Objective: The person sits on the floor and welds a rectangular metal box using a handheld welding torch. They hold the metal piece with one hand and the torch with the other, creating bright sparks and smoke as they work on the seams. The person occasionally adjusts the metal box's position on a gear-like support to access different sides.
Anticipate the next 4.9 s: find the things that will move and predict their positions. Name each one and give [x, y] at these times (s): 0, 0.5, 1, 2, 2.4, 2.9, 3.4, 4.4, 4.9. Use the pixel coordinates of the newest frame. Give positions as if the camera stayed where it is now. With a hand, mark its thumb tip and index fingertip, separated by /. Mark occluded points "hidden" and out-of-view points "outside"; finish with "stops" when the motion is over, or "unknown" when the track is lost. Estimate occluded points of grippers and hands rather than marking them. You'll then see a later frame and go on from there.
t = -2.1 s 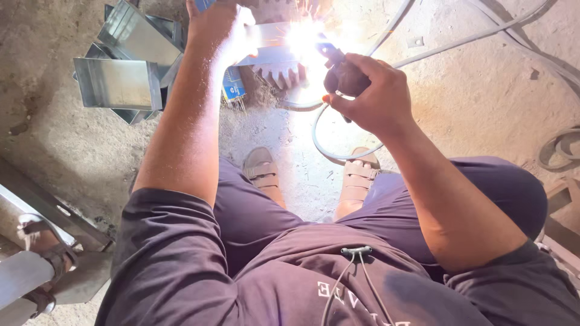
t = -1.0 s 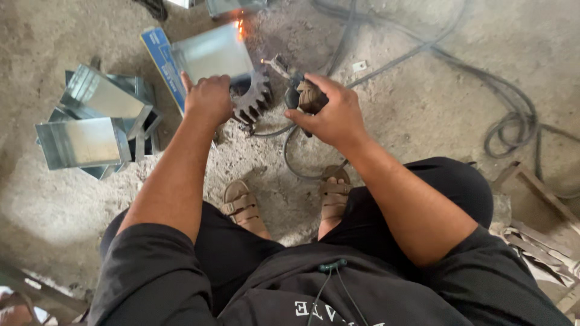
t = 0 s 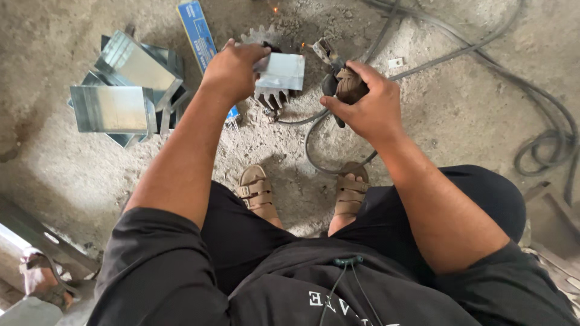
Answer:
welding electrode holder with wrapped handle: [344, 81] [343, 82] [343, 84] [362, 73] [364, 71] [362, 70] [352, 84] [345, 91] [343, 94]
rectangular sheet-metal box: [275, 72] [274, 65] [278, 55] [281, 68] [266, 69] [260, 61] [276, 67] [275, 64] [274, 59]
left hand: [250, 77]/[262, 49] [251, 71]/[263, 46] [251, 66]/[261, 45] [261, 81]/[264, 65] [244, 64]/[230, 60] [242, 56]/[235, 37] [265, 81]/[267, 50] [255, 70]/[255, 49] unknown
right hand: [323, 101]/[349, 63] [322, 105]/[345, 65] [325, 105]/[344, 69] [338, 87]/[368, 54] [339, 88]/[370, 54] [338, 88]/[368, 53] [331, 104]/[355, 66] [325, 114]/[347, 74] [327, 114]/[345, 76]

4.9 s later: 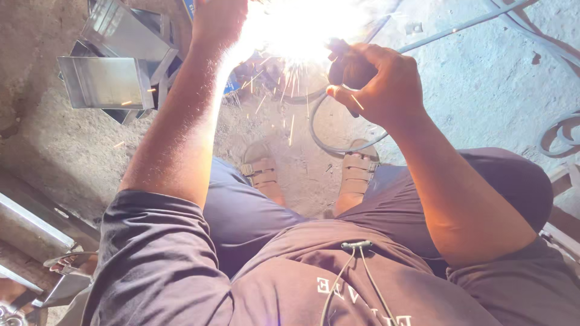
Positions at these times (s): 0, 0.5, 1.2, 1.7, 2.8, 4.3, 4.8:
welding electrode holder with wrapped handle: [349, 67] [364, 47] [361, 47] [351, 56] [368, 39] [370, 38] [365, 39]
rectangular sheet-metal box: [271, 27] [270, 22] [261, 17] [274, 38] [281, 31] outside outside
rectangular sheet-metal box: [104, 83] [104, 83] [104, 83] [104, 83] [104, 83] [104, 83] [102, 95]
right hand: [331, 90]/[352, 45] [337, 69]/[369, 24] [336, 70]/[367, 26] [324, 80]/[356, 32] [339, 62]/[366, 21] [347, 59]/[373, 23] [342, 61]/[371, 22]

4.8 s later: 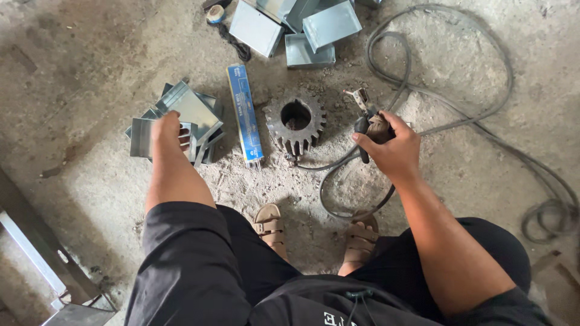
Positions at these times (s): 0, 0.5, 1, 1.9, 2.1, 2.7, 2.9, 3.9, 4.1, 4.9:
welding electrode holder with wrapped handle: [373, 124] [374, 124] [375, 125] [375, 121] [376, 120] [375, 121] [375, 119] [393, 117] [389, 116] [365, 126]
rectangular sheet-metal box: [161, 139] [237, 59] [289, 128] [254, 79] [252, 77] [247, 64] [276, 69] [252, 72] [285, 95] [283, 114]
left hand: [180, 118]/[182, 125] [244, 96]/[239, 90] [287, 118]/[278, 103] [253, 73]/[258, 65] [253, 70]/[257, 62] [261, 62]/[270, 58] [286, 83]/[301, 77] [271, 79]/[281, 71] [295, 103]/[302, 99] [275, 131]/[272, 99]
right hand: [356, 136]/[378, 115] [355, 136]/[379, 113] [357, 137]/[381, 114] [356, 132]/[382, 109] [355, 130]/[383, 108] [354, 131]/[380, 109] [356, 130]/[380, 110] [373, 126]/[397, 107] [371, 124]/[390, 109] [346, 139]/[370, 115]

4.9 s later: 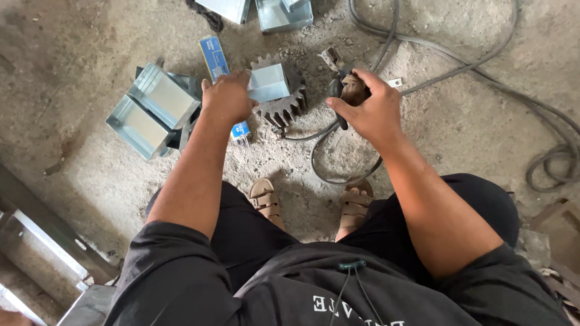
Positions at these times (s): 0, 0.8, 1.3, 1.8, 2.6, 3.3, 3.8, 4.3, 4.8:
welding electrode holder with wrapped handle: [347, 86] [335, 94] [334, 98] [333, 98] [345, 83] [345, 84] [341, 88] [343, 91] [362, 75]
rectangular sheet-metal box: [260, 84] [265, 80] [270, 79] [270, 80] [273, 63] [281, 71] [286, 79] [290, 79] [289, 73]
left hand: [257, 104]/[248, 69] [252, 92]/[254, 65] [258, 90]/[252, 64] [262, 88]/[251, 64] [271, 78]/[260, 51] [261, 78]/[268, 57] [269, 86]/[275, 66] [269, 85]/[264, 81] [267, 83]/[275, 77]
right hand: [328, 102]/[351, 73] [318, 112]/[338, 79] [317, 113]/[337, 82] [318, 113]/[336, 82] [328, 97]/[348, 70] [326, 99]/[347, 70] [322, 103]/[344, 74] [326, 104]/[342, 78] [342, 88]/[358, 66]

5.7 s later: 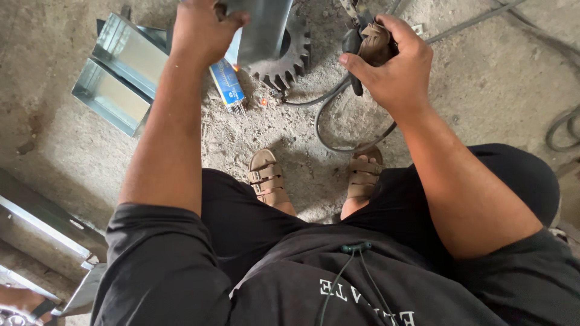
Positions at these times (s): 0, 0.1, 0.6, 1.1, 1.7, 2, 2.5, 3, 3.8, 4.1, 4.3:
welding electrode holder with wrapped handle: [370, 41] [370, 40] [401, 29] [391, 31] [392, 30] [395, 28] [394, 29] [386, 36] [358, 65] [351, 71] [351, 71]
rectangular sheet-metal box: [260, 25] [272, 23] [297, 70] [302, 58] [303, 60] [306, 77] [278, 47] [273, 63] [269, 51] [269, 47] [270, 46]
left hand: [235, 15]/[227, 8] [246, 16]/[247, 6] [285, 81]/[287, 54] [292, 60]/[288, 53] [288, 71]/[285, 46] [301, 91]/[298, 65] [279, 84]/[284, 67] [273, 58]/[263, 28] [253, 63]/[254, 31] [254, 59]/[243, 31] [255, 61]/[245, 33]
right hand: [344, 58]/[375, 22] [344, 57]/[375, 21] [379, 36]/[397, 20] [368, 42]/[390, 17] [368, 42]/[390, 18] [370, 40]/[392, 16] [368, 38]/[391, 14] [363, 48]/[382, 28] [334, 85]/[361, 41] [329, 93]/[354, 54] [330, 94]/[353, 56]

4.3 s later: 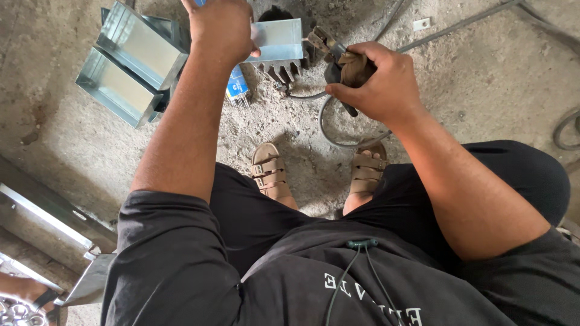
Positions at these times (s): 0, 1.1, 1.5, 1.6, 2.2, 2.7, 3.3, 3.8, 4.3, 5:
welding electrode holder with wrapped handle: [349, 67] [360, 55] [361, 52] [360, 52] [364, 51] [359, 55] [353, 58] [355, 60] [376, 42] [368, 49]
rectangular sheet-metal box: [268, 41] [272, 43] [271, 44] [271, 44] [257, 15] [276, 39] [282, 41] [285, 39] [288, 38] hidden
left hand: [253, 56]/[242, 27] [256, 58]/[239, 10] unknown
right hand: [327, 90]/[351, 51] [337, 75]/[363, 37] [338, 73]/[364, 39] [337, 73]/[364, 39] [339, 71]/[364, 39] [335, 75]/[362, 37] [331, 80]/[357, 41] [336, 80]/[357, 45] [350, 58]/[378, 29] [346, 63]/[369, 35]

